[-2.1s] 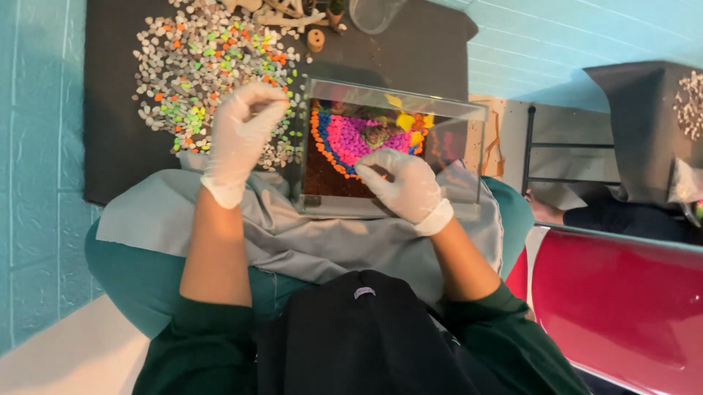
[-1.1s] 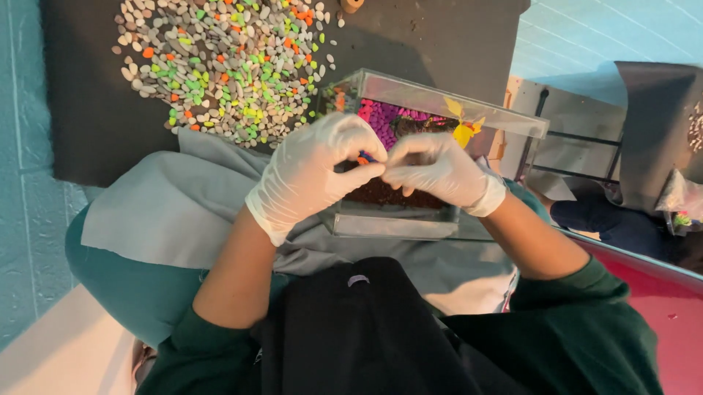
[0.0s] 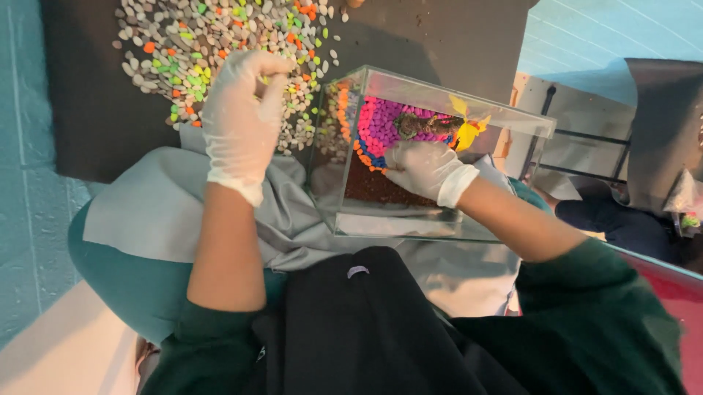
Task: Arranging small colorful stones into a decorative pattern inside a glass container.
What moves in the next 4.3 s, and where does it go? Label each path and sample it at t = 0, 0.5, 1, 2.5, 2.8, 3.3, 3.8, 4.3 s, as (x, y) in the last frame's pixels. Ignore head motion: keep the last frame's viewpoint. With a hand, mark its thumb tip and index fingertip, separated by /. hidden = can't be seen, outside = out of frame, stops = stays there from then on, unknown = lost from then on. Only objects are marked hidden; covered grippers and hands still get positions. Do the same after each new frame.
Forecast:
left hand: (278, 74)/(288, 72) (298, 85)/(293, 84) (299, 86)/(291, 95) (411, 143)/(406, 136) (348, 88)/(340, 110) (336, 78)/(330, 94) (316, 62)/(319, 76) (288, 80)/(295, 66)
right hand: (389, 173)/(401, 170) (411, 191)/(411, 184) (415, 178)/(419, 176) (399, 149)/(407, 137) (385, 180)/(384, 174) (387, 176)/(387, 173) (387, 178)/(386, 169) (408, 184)/(408, 177)

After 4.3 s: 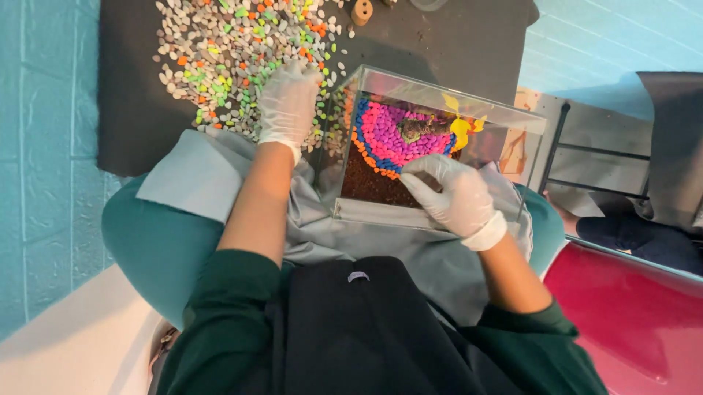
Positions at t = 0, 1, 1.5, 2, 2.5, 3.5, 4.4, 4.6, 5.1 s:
small orange stone: hidden hidden hidden (365, 124) (368, 145) hidden hidden hidden hidden
left hand: (302, 92)/(308, 80) (320, 89)/(314, 90) (317, 90)/(315, 90) (367, 121)/(368, 111) (360, 126)/(373, 103) (314, 60)/(327, 55) (279, 84)/(304, 50) (292, 68)/(305, 44) (302, 74)/(301, 68)
right hand: (406, 178)/(406, 172) (410, 169)/(414, 170) (414, 167)/(413, 172) (384, 137)/(376, 126) (371, 143)/(369, 141) (387, 174)/(390, 176) (368, 126)/(371, 128) stops

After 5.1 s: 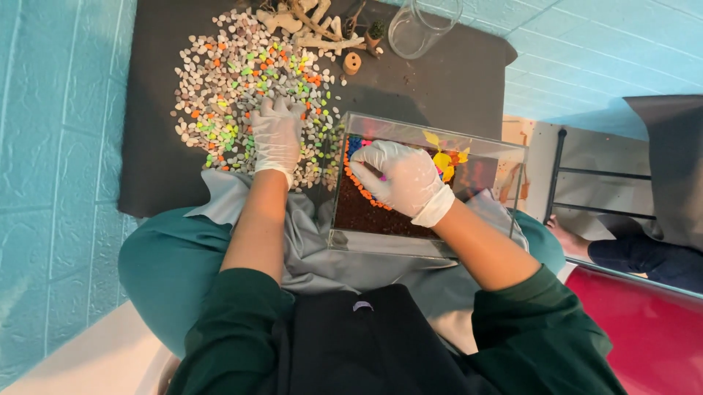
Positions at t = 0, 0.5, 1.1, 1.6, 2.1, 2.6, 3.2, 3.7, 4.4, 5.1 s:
gray cloth: (324, 261) (324, 261) (324, 261) (324, 261) (324, 261) (324, 261) (324, 261) (328, 253) (302, 264) (302, 264)
small orange stone: hidden hidden (325, 106) (341, 168) (312, 258) (329, 228) (333, 278) (336, 313) (321, 391) hidden
left hand: (299, 117)/(297, 113) (297, 114)/(292, 121) (320, 106)/(324, 111) (338, 159)/(334, 155) (303, 252)/(305, 238) (287, 322)/(296, 314) (224, 292)/(227, 263) (232, 249)/(232, 222) (120, 348)/(105, 347) (290, 100)/(288, 96)
right hand: (353, 163)/(358, 166) (352, 163)/(357, 165) (361, 156)/(356, 155) (344, 170)/(345, 163) (315, 255)/(307, 254) (329, 229)/(335, 222) (333, 219)/(328, 220) (337, 312)/(334, 315) (319, 389)/(316, 389) (378, 194)/(374, 192)

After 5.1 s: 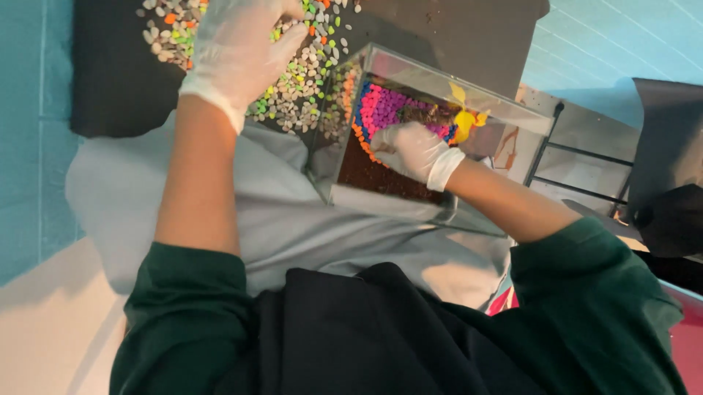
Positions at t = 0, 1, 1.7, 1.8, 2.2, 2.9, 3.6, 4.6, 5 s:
left hand: (299, 28)/(297, 22) (276, 47)/(276, 45) (289, 52)/(302, 29) (289, 45)/(303, 20) (290, 41)/(296, 20) (356, 76)/(372, 35) (322, 23)/(328, 16) (301, 20)/(305, 10) (302, 26)/(299, 16)
right hand: (380, 154)/(376, 151) (373, 153)/(376, 152) (403, 73)/(404, 89) (394, 72)/(394, 89) (388, 75)/(390, 93) (365, 84)/(369, 63) (366, 148)/(363, 145) stops

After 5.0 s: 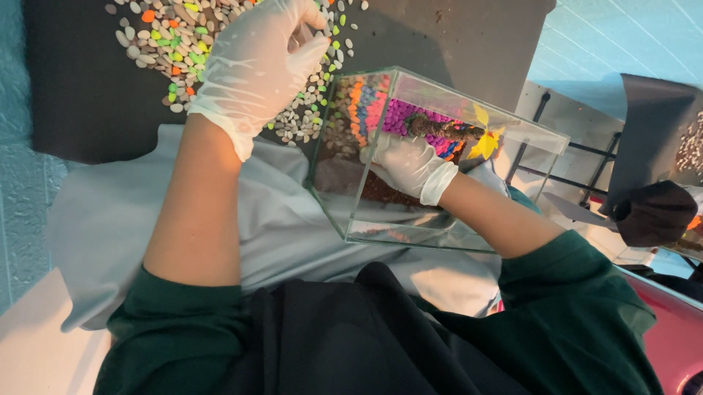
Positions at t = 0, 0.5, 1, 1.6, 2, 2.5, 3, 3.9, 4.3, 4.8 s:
left hand: (320, 44)/(318, 32) (300, 61)/(324, 41) (313, 49)/(300, 49) (300, 55)/(300, 37) (349, 41)/(340, 50) (383, 120)/(382, 127) (333, 31)/(337, 57) (319, 32)/(301, 55) (174, 73)/(195, 71) (184, 97)/(197, 88)
right hand: (371, 166)/(368, 158) (372, 164)/(366, 153) (369, 163)/(360, 149) (366, 161)/(361, 148) (389, 169)/(397, 169) (402, 127)/(394, 121) (376, 155)/(382, 158) (369, 156)/(373, 150) (371, 149)/(366, 141) (367, 153)/(367, 137)

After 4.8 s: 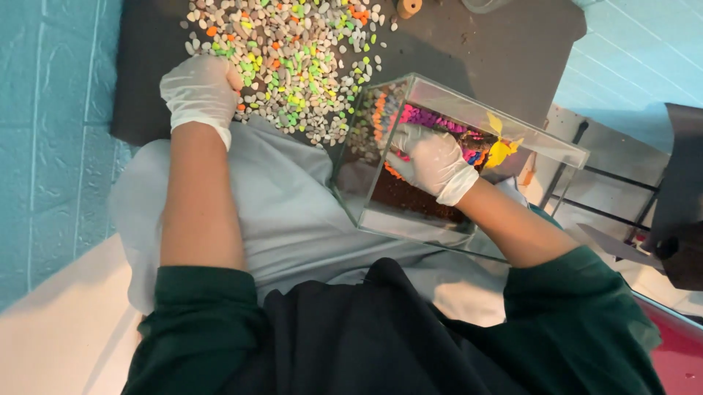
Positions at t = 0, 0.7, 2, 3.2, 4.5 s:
left hand: (230, 97)/(242, 91) (228, 92)/(217, 80) (372, 132)/(368, 115) (334, 68)/(324, 75) (321, 63)/(322, 69)
right hand: (388, 154)/(389, 140) (389, 151)/(389, 135) (385, 136)/(385, 122) (389, 158)/(398, 152) (398, 160)/(390, 145)

